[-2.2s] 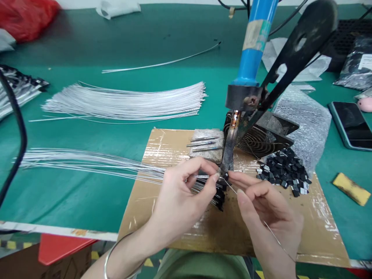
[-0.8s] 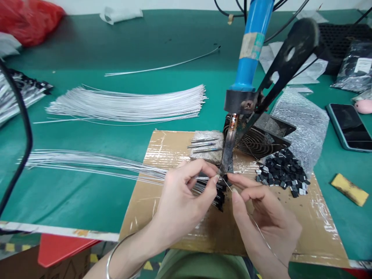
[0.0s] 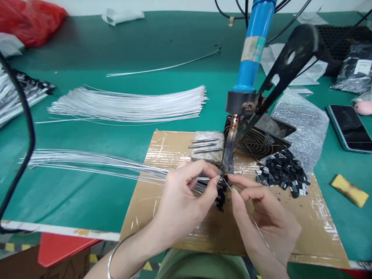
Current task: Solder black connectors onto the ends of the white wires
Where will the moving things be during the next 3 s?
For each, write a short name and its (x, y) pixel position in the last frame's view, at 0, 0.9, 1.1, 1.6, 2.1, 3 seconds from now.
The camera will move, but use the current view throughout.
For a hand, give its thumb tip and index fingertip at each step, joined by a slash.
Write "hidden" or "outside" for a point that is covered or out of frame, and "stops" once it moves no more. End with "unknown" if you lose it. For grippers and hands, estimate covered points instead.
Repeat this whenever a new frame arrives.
thin silver solder wire: (255, 223) (255, 223) (254, 223) (256, 222) (302, 219) (306, 217)
left hand: (214, 176)/(220, 185) (214, 177)/(218, 186) (214, 177)/(218, 186) (212, 181)/(217, 189) (172, 143)/(174, 143) (173, 119)/(171, 122)
right hand: (234, 194)/(235, 205) (233, 194)/(233, 203) (233, 194)/(233, 203) (238, 194)/(239, 206) (284, 187)/(285, 197) (286, 187)/(290, 195)

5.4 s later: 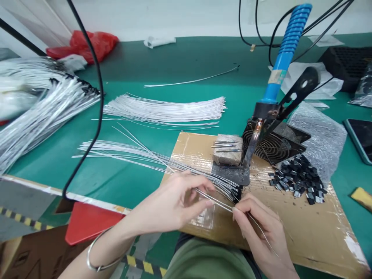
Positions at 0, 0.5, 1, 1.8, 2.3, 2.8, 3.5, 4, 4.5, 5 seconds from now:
thin silver solder wire: (258, 226) (260, 217) (266, 215) (266, 215) (267, 213) (265, 213) (266, 212) (266, 214) (270, 211) (271, 210)
pair of white wires: (171, 169) (159, 166) (158, 163) (158, 163) (158, 163) (157, 164) (157, 172) (158, 173) (159, 170) (159, 167)
left hand: (214, 201)/(213, 199) (234, 199)/(229, 209) (234, 190)/(229, 199) (231, 195)/(228, 205) (234, 195)/(231, 206) (232, 192)/(231, 202) stops
right hand: (236, 209)/(238, 229) (243, 200)/(239, 216) (252, 195)/(237, 192) (241, 199)/(233, 199) (242, 197)/(235, 200) (242, 195)/(233, 196) (246, 194)/(236, 190) (241, 197)/(237, 196) (243, 195)/(238, 201) (244, 196)/(239, 201)

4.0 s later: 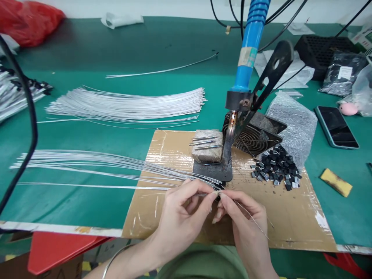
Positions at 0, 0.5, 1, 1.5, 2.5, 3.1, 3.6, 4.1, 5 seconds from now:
thin silver solder wire: (248, 212) (251, 209) (252, 208) (252, 210) (252, 210) (247, 213) (283, 207) (281, 207) (286, 218)
pair of white wires: (119, 187) (119, 183) (120, 179) (120, 180) (121, 180) (120, 193) (119, 194) (119, 191) (124, 181)
small black connector: hidden hidden hidden hidden hidden hidden (254, 175) (254, 175) (250, 197)
right hand: (222, 197)/(218, 197) (224, 196)/(220, 202) (224, 197)/(220, 202) (225, 196)/(219, 199) (225, 197)/(220, 203) (223, 198)/(218, 197) (259, 176)/(257, 174) (261, 177)/(258, 176) (250, 195)/(250, 194)

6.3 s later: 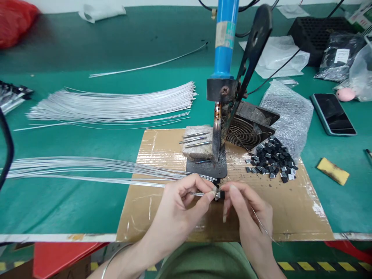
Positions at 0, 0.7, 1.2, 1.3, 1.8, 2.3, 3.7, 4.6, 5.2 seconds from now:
thin silver solder wire: (253, 212) (247, 214) (241, 205) (241, 205) (244, 202) (246, 202) (245, 205) stops
pair of white wires: (110, 181) (111, 170) (112, 162) (112, 162) (111, 160) (110, 159) (106, 160) (104, 161) (103, 161)
small black connector: (221, 195) (218, 180) (214, 174) (214, 173) (214, 167) stops
left hand: (215, 192)/(212, 201) (212, 181)/(210, 189) (207, 173)/(208, 181) (208, 170)/(209, 179) (208, 166)/(209, 172) (207, 165)/(210, 170) (205, 166)/(209, 174) stops
right hand: (232, 185)/(219, 192) (234, 196)/(235, 207) (230, 185)/(230, 198) (227, 185)/(229, 198) (227, 181)/(228, 191) (227, 181)/(230, 191) (225, 179)/(228, 191) (225, 180)/(227, 191) (222, 180)/(225, 187)

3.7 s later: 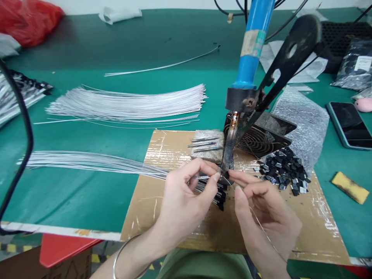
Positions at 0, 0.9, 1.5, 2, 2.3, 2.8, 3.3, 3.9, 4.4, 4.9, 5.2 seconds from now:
thin silver solder wire: (257, 219) (257, 220) (255, 220) (254, 222) (253, 221) (249, 219) stops
right hand: (236, 189)/(239, 202) (235, 190)/(238, 202) (232, 190)/(235, 198) (234, 191)/(235, 199) (233, 192)/(235, 199) (232, 192)/(234, 198) (230, 192)/(233, 199) (232, 192)/(233, 199) (229, 191)/(231, 197) stops

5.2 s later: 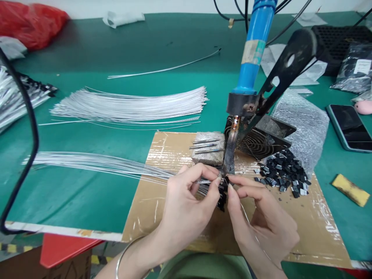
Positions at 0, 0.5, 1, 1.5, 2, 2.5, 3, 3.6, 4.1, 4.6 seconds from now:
thin silver solder wire: (249, 223) (253, 224) (326, 204) (315, 199) (312, 199) (301, 239) (245, 237) (245, 230) (259, 217) (255, 231)
pair of white wires: (144, 126) (144, 126) (144, 126) (144, 126) (124, 131) (119, 176) (128, 187) (121, 184) (125, 180) (123, 180)
left hand: (217, 178)/(220, 189) (216, 179)/(220, 190) (201, 183)/(211, 186) (180, 126)/(182, 125) (170, 118)/(175, 121) (175, 188)/(178, 197) (192, 216)/(193, 227) (202, 212)/(207, 224) (216, 207)/(211, 216) (216, 206)/(213, 216)
right hand: (231, 191)/(231, 196) (235, 193)/(235, 200) (351, 200)/(309, 186) (337, 198)/(304, 188) (327, 195)/(299, 192) (279, 205)/(264, 202) (210, 221)/(212, 230) (218, 214)/(220, 229) (263, 202)/(227, 206) (226, 208)/(217, 205)

